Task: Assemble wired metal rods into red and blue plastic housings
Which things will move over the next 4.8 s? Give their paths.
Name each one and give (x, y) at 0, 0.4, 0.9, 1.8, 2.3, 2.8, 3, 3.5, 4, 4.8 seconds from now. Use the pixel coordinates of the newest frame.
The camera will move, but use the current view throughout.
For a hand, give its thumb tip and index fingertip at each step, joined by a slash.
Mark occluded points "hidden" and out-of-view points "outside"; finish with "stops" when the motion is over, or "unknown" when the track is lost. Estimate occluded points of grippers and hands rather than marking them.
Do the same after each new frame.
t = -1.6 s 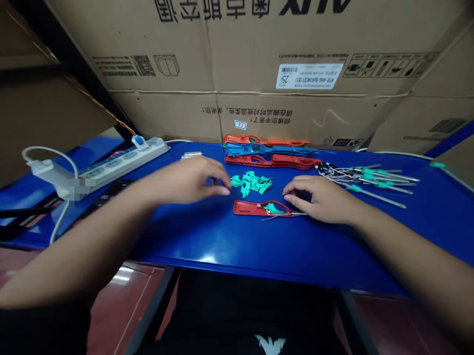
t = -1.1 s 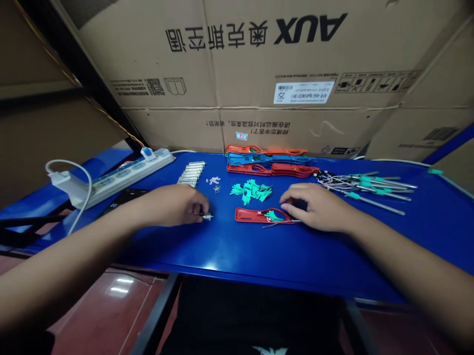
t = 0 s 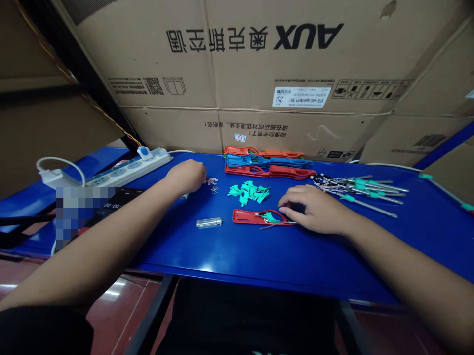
clear lighter gas tank: (209, 223) (209, 223) (209, 223) (258, 217) (258, 216) (259, 218) (259, 219) (253, 213) (247, 218) (246, 219)
left hand: (200, 180)/(201, 182) (252, 195)/(248, 198) (231, 222)/(224, 211) (257, 218)/(267, 215) (257, 215)/(266, 214) (257, 214)/(263, 217) (255, 214)/(261, 216) (255, 215)/(260, 213) (251, 221)/(254, 221) (249, 223)/(256, 222)
right hand: (282, 210)/(279, 210) (267, 211)/(266, 208) (278, 200)/(278, 204) (272, 216)/(270, 218) (272, 218)/(269, 221) (272, 220)/(271, 226) (272, 219)/(271, 226) (273, 215)/(271, 217) (268, 225)/(265, 227) (271, 222)/(270, 224)

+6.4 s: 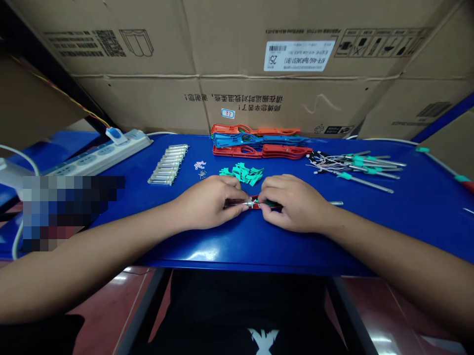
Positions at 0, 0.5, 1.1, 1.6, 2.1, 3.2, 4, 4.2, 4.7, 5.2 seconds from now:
left hand: (249, 207)/(254, 206) (250, 211)/(255, 210) (249, 209)/(255, 208) (249, 209)/(254, 208) (247, 206)/(254, 205) (250, 209)/(254, 207) (234, 177)/(230, 180) (230, 188)/(230, 191) (239, 202)/(233, 199) (239, 206)/(232, 200)
right hand: (264, 204)/(262, 207) (265, 205)/(263, 210) (265, 205)/(263, 210) (264, 206)/(262, 211) (261, 207)/(261, 206) (262, 204)/(261, 204) (263, 199)/(258, 200) (261, 201)/(256, 201) (257, 201)/(254, 201) (263, 207)/(256, 206)

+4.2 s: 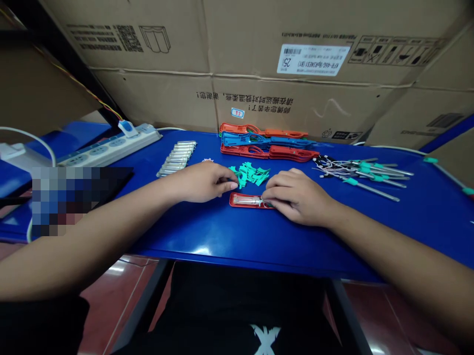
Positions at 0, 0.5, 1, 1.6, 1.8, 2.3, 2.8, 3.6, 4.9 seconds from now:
left hand: (237, 186)/(237, 189) (246, 200)/(239, 197) (245, 204)/(238, 197) (250, 207)/(255, 205) (250, 207)/(255, 204) (251, 204)/(254, 204) (251, 205)/(255, 206) (254, 205)/(251, 209) (250, 205)/(254, 205)
right hand: (268, 200)/(262, 200) (263, 200)/(259, 200) (269, 207)/(262, 205) (268, 209)/(258, 204) (271, 205)/(261, 198) (272, 203)/(269, 201) (271, 201)/(272, 208) (268, 202)/(273, 208) (285, 207)/(283, 210)

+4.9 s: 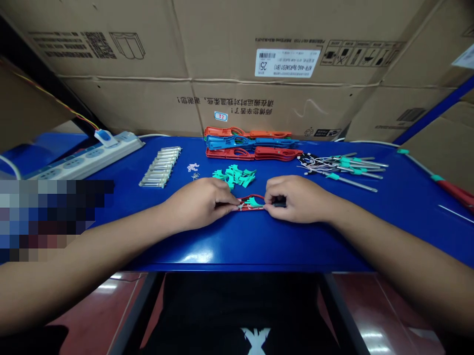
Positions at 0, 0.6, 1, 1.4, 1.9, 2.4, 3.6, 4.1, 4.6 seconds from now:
clear lighter gas tank: (238, 207) hidden hidden hidden hidden hidden (235, 204) (228, 204) (228, 204)
left hand: (237, 208)/(241, 208) (237, 208)/(249, 209) (239, 208)/(249, 209) (238, 207)/(246, 204) (238, 206)/(245, 203) (237, 206)/(243, 203) (234, 199)/(240, 199) (217, 192)/(226, 194) (226, 193)/(222, 198)
right hand: (272, 207)/(270, 210) (266, 208)/(268, 207) (258, 204)/(259, 208) (256, 205)/(257, 205) (253, 205)/(257, 206) (261, 201)/(259, 204) (277, 202)/(272, 203) (281, 182)/(278, 184) (302, 158)/(297, 153)

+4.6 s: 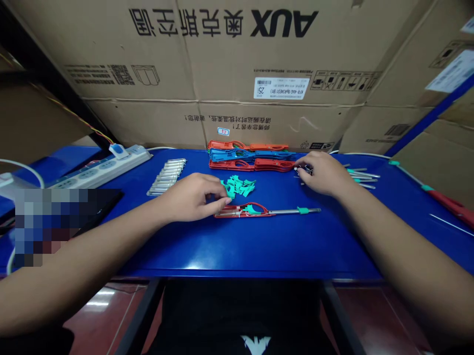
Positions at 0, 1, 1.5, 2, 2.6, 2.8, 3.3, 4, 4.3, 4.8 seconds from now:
red plastic housing cover half: (273, 163) (273, 157) (245, 203) (245, 208) (245, 210) (245, 210) (245, 210) (244, 211) (244, 211) (239, 215)
left hand: (228, 202)/(224, 207) (223, 182)/(224, 178) (235, 215)/(241, 198) (234, 218)/(237, 208) (233, 221)/(241, 206) (233, 221)/(240, 207) (236, 217)/(242, 209) (227, 220)/(239, 205) (231, 215)/(238, 211) (222, 222)/(230, 214)
right hand: (298, 170)/(294, 165) (295, 160)/(291, 158) (256, 200)/(248, 192) (251, 218)/(244, 202) (256, 218)/(247, 205) (256, 217)/(246, 203) (258, 217)/(248, 206) (256, 218)/(247, 206) (254, 220)/(246, 206) (292, 222)/(288, 212)

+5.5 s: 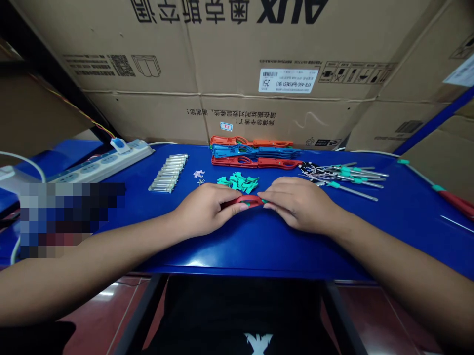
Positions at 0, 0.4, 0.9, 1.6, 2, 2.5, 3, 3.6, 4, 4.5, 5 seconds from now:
red lighter housing with metal rod and green trigger: (249, 201) (251, 197) (250, 199) (241, 182) (245, 187) (269, 160) (292, 153) (256, 213) (247, 212) stops
red plastic housing cover half: (247, 199) (250, 196) (249, 198) (243, 185) (248, 189) (270, 161) (292, 156) (259, 212) (250, 211) stops
left hand: (247, 208)/(247, 205) (244, 207)/(242, 200) (247, 206)/(246, 201) (231, 164)/(229, 161) (239, 175)/(239, 171) (227, 277)/(209, 263) (183, 162)/(184, 164) (190, 182)/(193, 186) (193, 184)/(195, 185) (186, 186)/(184, 187) (200, 194)/(201, 196)
right hand: (266, 205)/(258, 199) (262, 197)/(264, 193) (261, 198)/(262, 199) (245, 204)/(246, 194) (246, 205)/(236, 184) (271, 169)/(263, 170) (287, 164)/(281, 159) (263, 222)/(246, 212) (252, 221)/(241, 208) (259, 208)/(254, 201) (257, 201)/(252, 196)

